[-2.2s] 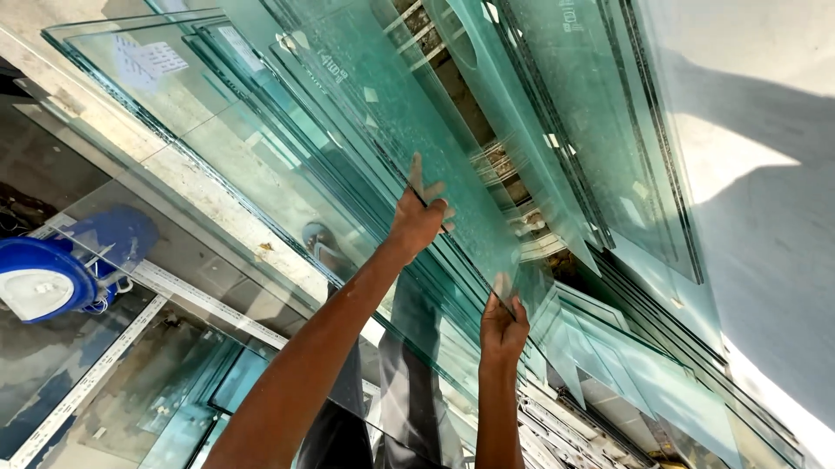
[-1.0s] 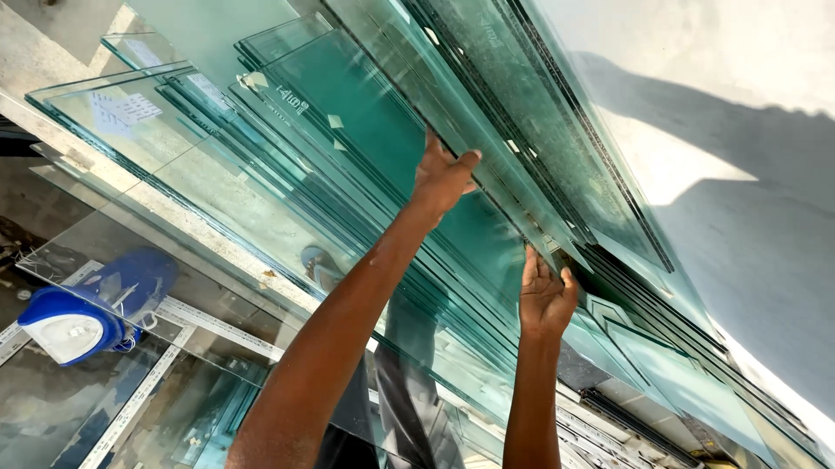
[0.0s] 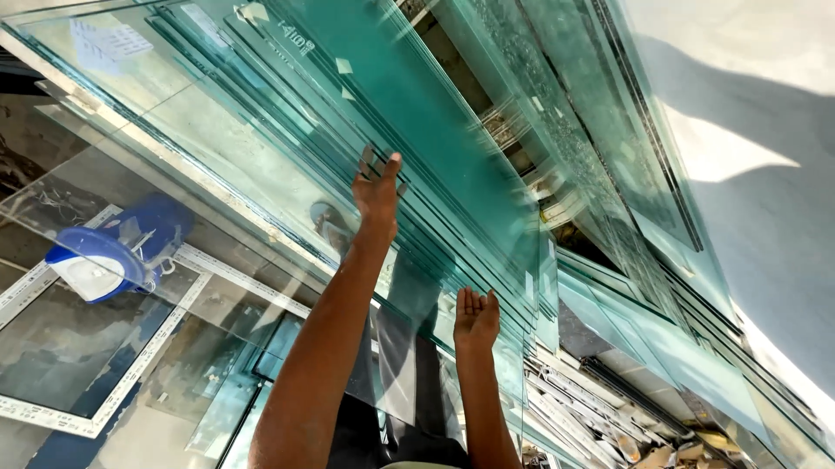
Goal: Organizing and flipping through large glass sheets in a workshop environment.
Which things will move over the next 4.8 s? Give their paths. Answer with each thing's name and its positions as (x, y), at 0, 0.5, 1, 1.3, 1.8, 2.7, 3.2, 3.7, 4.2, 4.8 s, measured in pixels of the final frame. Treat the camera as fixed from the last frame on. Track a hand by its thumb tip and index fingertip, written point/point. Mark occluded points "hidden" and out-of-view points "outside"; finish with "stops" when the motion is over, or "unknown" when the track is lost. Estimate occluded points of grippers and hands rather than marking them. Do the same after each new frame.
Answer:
bunch of glass sheets with white writing: (398, 150) (408, 154) (405, 158) (410, 158) (423, 145) (439, 135) (449, 130) (522, 140) stops
left hand: (398, 168)/(375, 156) (410, 173)/(375, 146) (402, 173)/(378, 143) (401, 176)/(380, 148) (411, 168)/(400, 149) (431, 155)/(414, 121) (437, 151)/(417, 118) (490, 129)/(444, 93) (408, 159)/(360, 139) (412, 174)/(360, 162)
right hand: (493, 293)/(482, 295) (500, 268)/(493, 261) (498, 271)/(495, 263) (505, 272)/(504, 264) (506, 270)/(510, 258) (523, 261)/(520, 254) (533, 262)/(531, 252) (580, 264)/(569, 249) (464, 260)/(491, 253) (443, 264)/(464, 245)

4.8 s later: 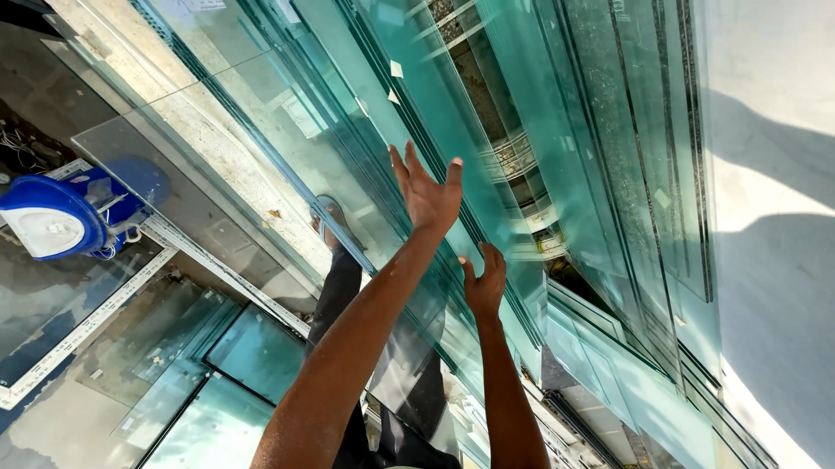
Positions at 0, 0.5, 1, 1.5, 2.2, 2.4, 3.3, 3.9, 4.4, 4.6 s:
green-tinted glass sheet: (450, 137) (450, 137) (450, 137) (450, 137) (474, 146) (475, 144) (477, 140) (475, 127) (549, 118) (549, 118)
left hand: (459, 159)/(407, 139) (382, 251)/(355, 193) (377, 250)/(344, 196) (463, 159)/(408, 148) (474, 177)/(438, 128) (472, 162)/(431, 121) (472, 148)/(447, 125) (481, 150)/(460, 112) (461, 174)/(472, 128) (434, 189)/(451, 142)
right hand: (460, 256)/(481, 242) (461, 255)/(479, 240) (463, 231)/(485, 215) (458, 222)/(480, 208) (482, 188)/(495, 185) (487, 186)/(499, 184) (515, 231)/(509, 224) (527, 238)/(521, 228) (483, 235)/(526, 219) (469, 245)/(498, 227)

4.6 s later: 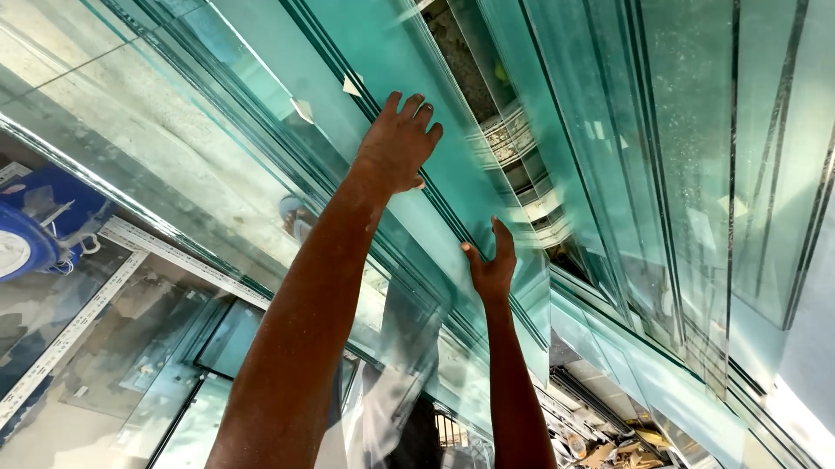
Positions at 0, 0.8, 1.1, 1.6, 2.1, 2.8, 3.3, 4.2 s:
bunch of green-tinted glass sheets: (424, 143) (470, 120) (469, 126) (455, 137) (462, 138) (510, 110) (550, 129) (550, 129)
left hand: (417, 185)/(433, 127) (465, 107)/(384, 64) (461, 108)/(409, 72) (448, 125)/(417, 80) (449, 129)/(426, 80) (478, 120)/(474, 101) (391, 145)/(312, 121) (412, 162)/(357, 146)
right hand: (462, 242)/(495, 218) (510, 221)/(526, 217) (532, 248)/(505, 249) (519, 224)/(511, 215) (510, 229)/(518, 220) (551, 231)/(539, 206) (423, 260)/(458, 229) (427, 256)/(450, 220)

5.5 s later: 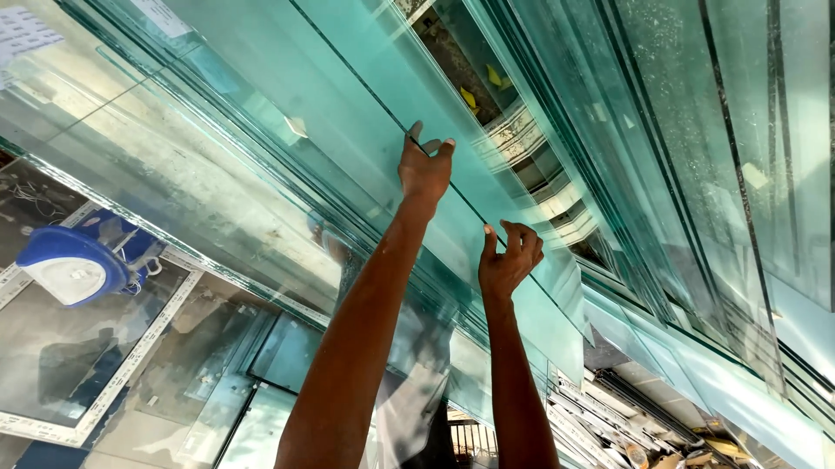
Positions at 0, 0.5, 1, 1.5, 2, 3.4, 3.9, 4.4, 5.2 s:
clear glass sheet with white label: (437, 143) (473, 160) (497, 172) (554, 166) (624, 194) hidden hidden hidden hidden
frosted glass sheet: (398, 143) (398, 143) (398, 143) (398, 143) (398, 143) (426, 149) (445, 151) (436, 158) (464, 158)
left hand: (451, 142)/(411, 128) (454, 126)/(432, 95) (465, 125)/(448, 88) (456, 124)/(458, 78) (408, 140)/(351, 94) (399, 84)/(370, 69) (394, 89)/(380, 72) (361, 89)/(354, 68) (375, 68)/(367, 74)
right hand: (486, 224)/(502, 222) (537, 237)/(537, 228) (548, 236)/(551, 228) (593, 212)/(582, 208) (573, 243)/(576, 241) (572, 309)/(565, 305) (574, 313)/(570, 309) (574, 311)/(576, 305) (579, 305)/(576, 297)

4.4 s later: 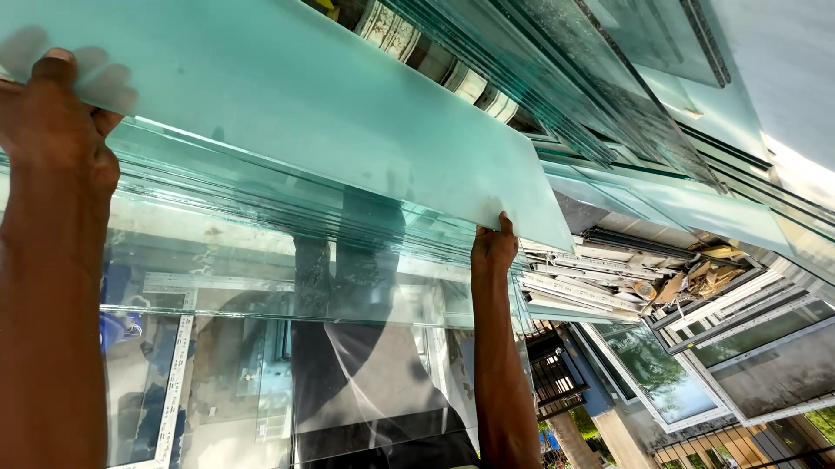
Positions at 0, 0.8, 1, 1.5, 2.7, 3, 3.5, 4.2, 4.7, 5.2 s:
frosted glass sheet: (307, 104) (287, 98) (290, 87) (295, 74) (328, 53) (340, 47) (336, 37) (339, 40) (358, 92) (358, 92)
left hand: (57, 53)/(39, 30) (30, 16)/(37, 30) outside/(33, 12) outside outside outside outside outside (217, 85)/outside (217, 216)/(190, 139)
right hand: (507, 210)/(509, 203) (509, 203)/(507, 195) (510, 199)/(506, 192) (527, 182)/(521, 175) (568, 163)/(553, 169) (570, 158)/(556, 165) (572, 172)/(555, 172) (576, 169)/(557, 169) (512, 170)/(524, 154) (374, 247)/(385, 206)

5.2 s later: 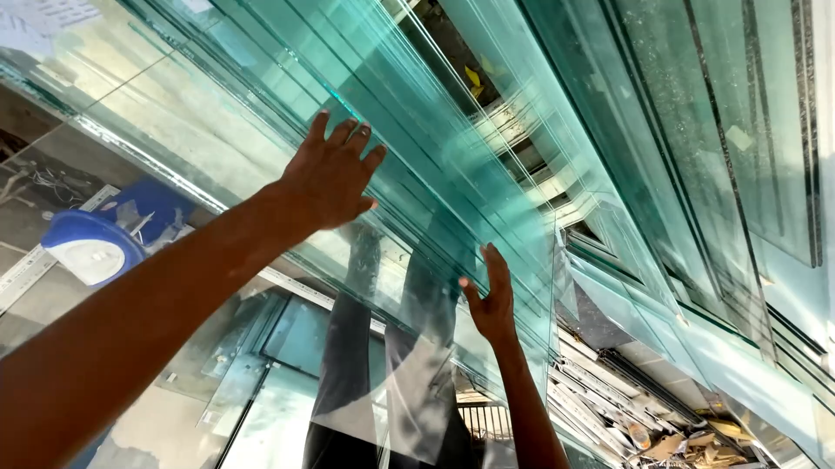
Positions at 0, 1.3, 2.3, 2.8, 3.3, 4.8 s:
large clear glass pane: (267, 287) (307, 279) (642, 231) (711, 242) stops
left hand: (370, 206)/(379, 145) (279, 354)/(265, 289) (783, 67)/(564, 16) (535, 166)/(442, 55) (324, 251)/(252, 235) (426, 201)/(366, 173)
right hand: (462, 281)/(484, 251) (559, 412)/(551, 441) (797, 371)/(828, 354) (713, 389)/(813, 405) (420, 362)/(444, 309) (450, 237)/(467, 215)

